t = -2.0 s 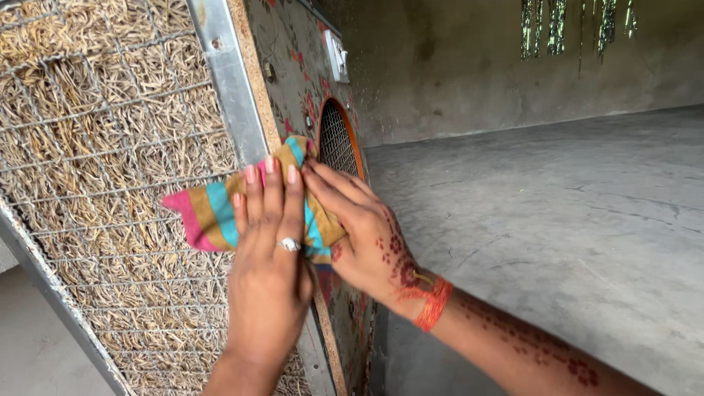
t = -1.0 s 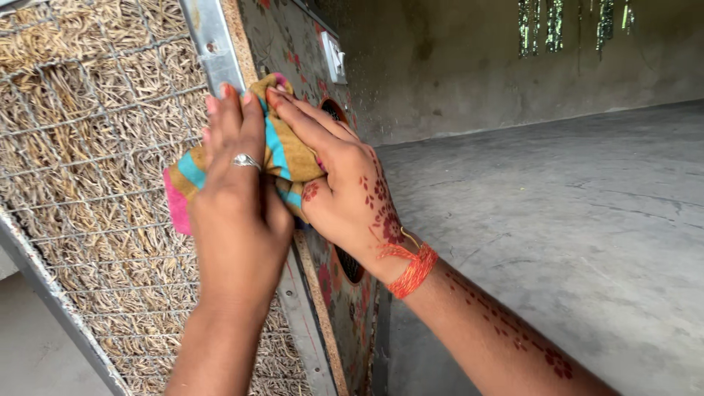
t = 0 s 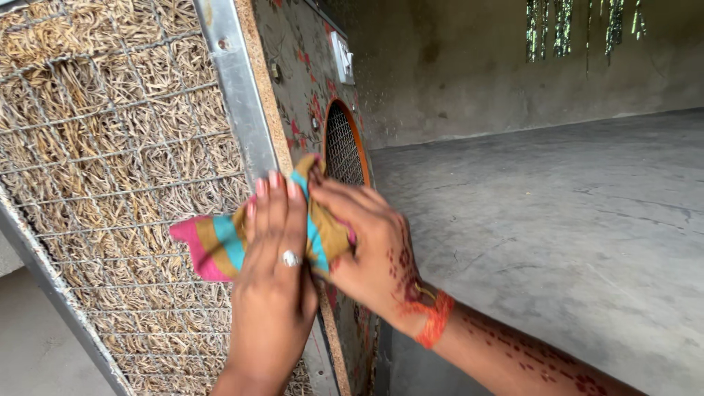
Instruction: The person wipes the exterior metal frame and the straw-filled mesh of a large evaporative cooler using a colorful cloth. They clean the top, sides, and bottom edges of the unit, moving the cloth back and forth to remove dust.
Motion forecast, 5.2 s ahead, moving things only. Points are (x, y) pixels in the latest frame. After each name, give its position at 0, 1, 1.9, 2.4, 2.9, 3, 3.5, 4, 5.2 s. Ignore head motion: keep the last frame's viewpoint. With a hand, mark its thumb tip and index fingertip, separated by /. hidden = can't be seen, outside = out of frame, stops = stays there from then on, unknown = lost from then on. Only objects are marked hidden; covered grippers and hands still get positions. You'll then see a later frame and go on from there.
colorful striped cloth: (271, 227) (261, 216) (236, 185) (270, 240) (271, 234) (281, 247) (258, 198) (268, 221) (251, 172)
left hand: (290, 264)/(289, 187) (271, 252)/(279, 180) (252, 223)/(246, 145) (281, 282)/(287, 213) (299, 259)/(291, 192) (302, 281)/(305, 212) (270, 224)/(266, 149) (273, 258)/(284, 186) (259, 223)/(274, 137)
right hand: (331, 237)/(316, 184) (342, 229)/(304, 170) (295, 204)/(277, 127) (334, 259)/(307, 202) (326, 236)/(307, 172) (347, 264)/(322, 198) (318, 209)/(287, 130) (313, 226)/(300, 161) (318, 190)/(288, 121)

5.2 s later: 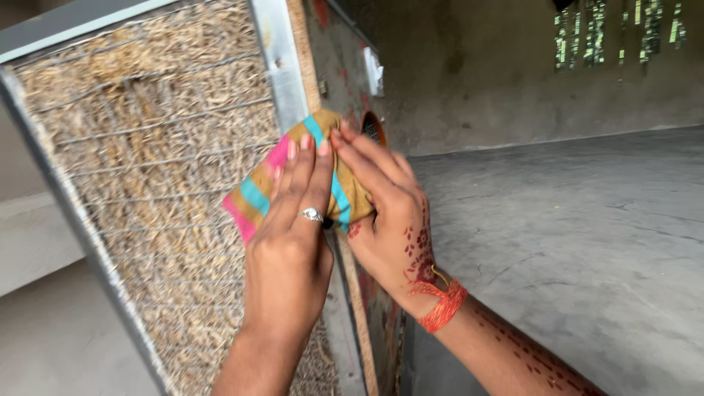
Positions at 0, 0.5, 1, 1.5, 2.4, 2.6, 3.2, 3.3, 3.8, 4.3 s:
colorful striped cloth: (299, 178) (83, 174) (140, 179) (123, 146) (71, 49) (66, 55) (34, 91) (25, 92) (18, 96) (191, 12)
left hand: (304, 225)/(322, 146) (115, 213)/(78, 127) (173, 240)/(144, 174) (168, 197)/(137, 135) (121, 129)/(83, 34) (108, 109)/(80, 26) (7, 118)/(17, 80) (6, 111)/(9, 83) (10, 123)/outside (151, 35)/(156, 22)
right hand: (358, 196)/(335, 131) (191, 191)/(95, 134) (174, 193)/(164, 158) (160, 161)/(152, 121) (121, 51)/(92, 7) (76, 27)/(88, 14) outside outside outside outside

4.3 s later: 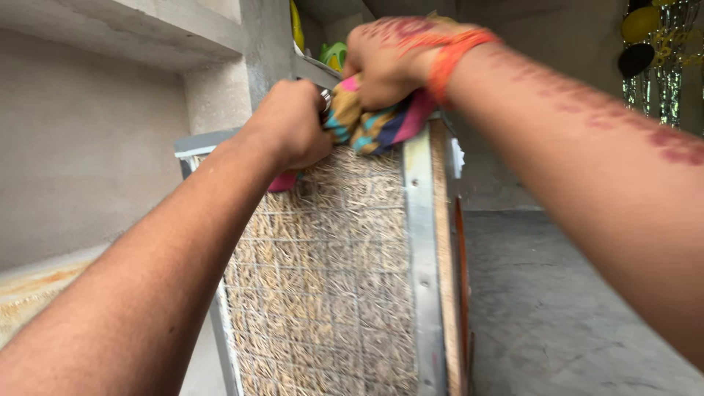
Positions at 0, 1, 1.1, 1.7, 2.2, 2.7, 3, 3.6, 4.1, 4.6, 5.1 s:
colorful striped cloth: (352, 123) (343, 124) (326, 131) (235, 153) (213, 149) (176, 270) (195, 319) (245, 357) (218, 372) (232, 373) outside
left hand: (320, 136)/(321, 125) (336, 133)/(350, 102) (310, 131)/(326, 101) (219, 135)/(225, 123) (202, 152)/(196, 143) (163, 313)/(147, 268) (167, 369)/(169, 321) outside/(240, 357) outside/(193, 374) outside outside
right hand: (365, 104)/(358, 89) (341, 95)/(356, 77) (326, 98)/(339, 78) (235, 106)/(238, 86) (180, 121)/(190, 110) (166, 300)/(160, 265) (186, 349)/(178, 317) (246, 377)/(234, 344) (206, 391)/(196, 356) (239, 386)/(222, 351) outside

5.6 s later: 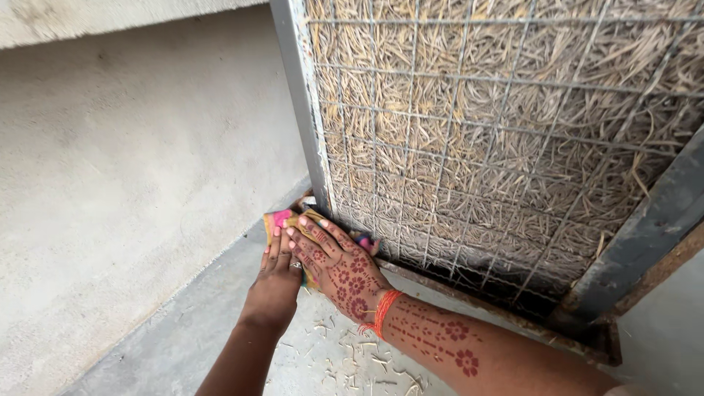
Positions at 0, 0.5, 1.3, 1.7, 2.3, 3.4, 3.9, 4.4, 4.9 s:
colorful striped cloth: (306, 236) (311, 237) (330, 251) (360, 267) (343, 258) (305, 233) (323, 254) (362, 265) (385, 276)
left hand: (283, 281)/(292, 262) (290, 276)/(296, 241) (333, 287)/(343, 261) (369, 300)/(377, 266) (353, 277)/(366, 245) (280, 263)/(292, 224) (320, 283)/(326, 256) (352, 304)/(371, 256) (396, 319)/(394, 258)
right hand: (315, 268)/(295, 230) (317, 263)/(296, 230) (383, 286)/(366, 247) (414, 295)/(399, 259) (381, 288)/(374, 254) (310, 255)/(303, 227) (354, 272)/(337, 255) (432, 298)/(393, 277) (461, 316)/(427, 295)

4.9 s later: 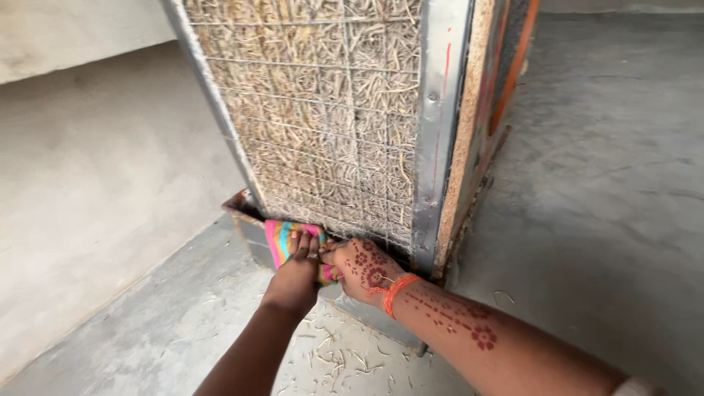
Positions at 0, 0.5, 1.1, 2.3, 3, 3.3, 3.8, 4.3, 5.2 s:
colorful striped cloth: (299, 247) (304, 251) (301, 253) (321, 248) (347, 251) (336, 245) (338, 255) (387, 284) (337, 250)
left hand: (315, 283)/(315, 237) (309, 287)/(320, 241) (278, 277)/(292, 226) (322, 293)/(338, 235) (340, 280)/(351, 252) (322, 262)/(330, 237) (349, 268)/(352, 238) (383, 309)/(397, 265) (325, 274)/(337, 237)
right hand: (346, 274)/(325, 260) (349, 270)/(331, 252) (310, 267)/(305, 233) (361, 275)/(354, 249) (381, 282)/(370, 255) (354, 269)/(345, 241) (377, 278)/(370, 249) (438, 320)/(412, 286) (362, 290)/(356, 254)

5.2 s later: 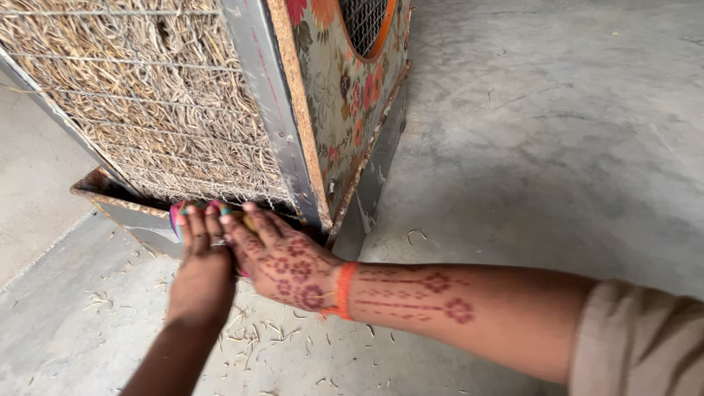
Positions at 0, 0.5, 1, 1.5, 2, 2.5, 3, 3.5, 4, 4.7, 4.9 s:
colorful striped cloth: (213, 228) (226, 235) (204, 224) (209, 232) (231, 228) (206, 232) (199, 232) (218, 251) (246, 250) (188, 236) (183, 235)
left hand: (210, 259)/(219, 212) (249, 245)/(239, 211) (208, 259)/(207, 209) (228, 257)/(215, 214) (247, 265)/(225, 221) (226, 259)/(219, 248) (216, 261)/(209, 250) (267, 280)/(254, 270) (282, 284)/(262, 252) (212, 263)/(200, 256) (209, 265)/(202, 254)
right hand: (244, 268)/(233, 228) (284, 267)/(265, 233) (223, 252)/(221, 237) (263, 277)/(255, 251) (288, 278)/(235, 248) (246, 256)/(197, 239) (228, 232)/(197, 227) (294, 253)/(254, 241) (290, 262)/(260, 256) (238, 269)/(204, 237) (244, 275)/(215, 240)

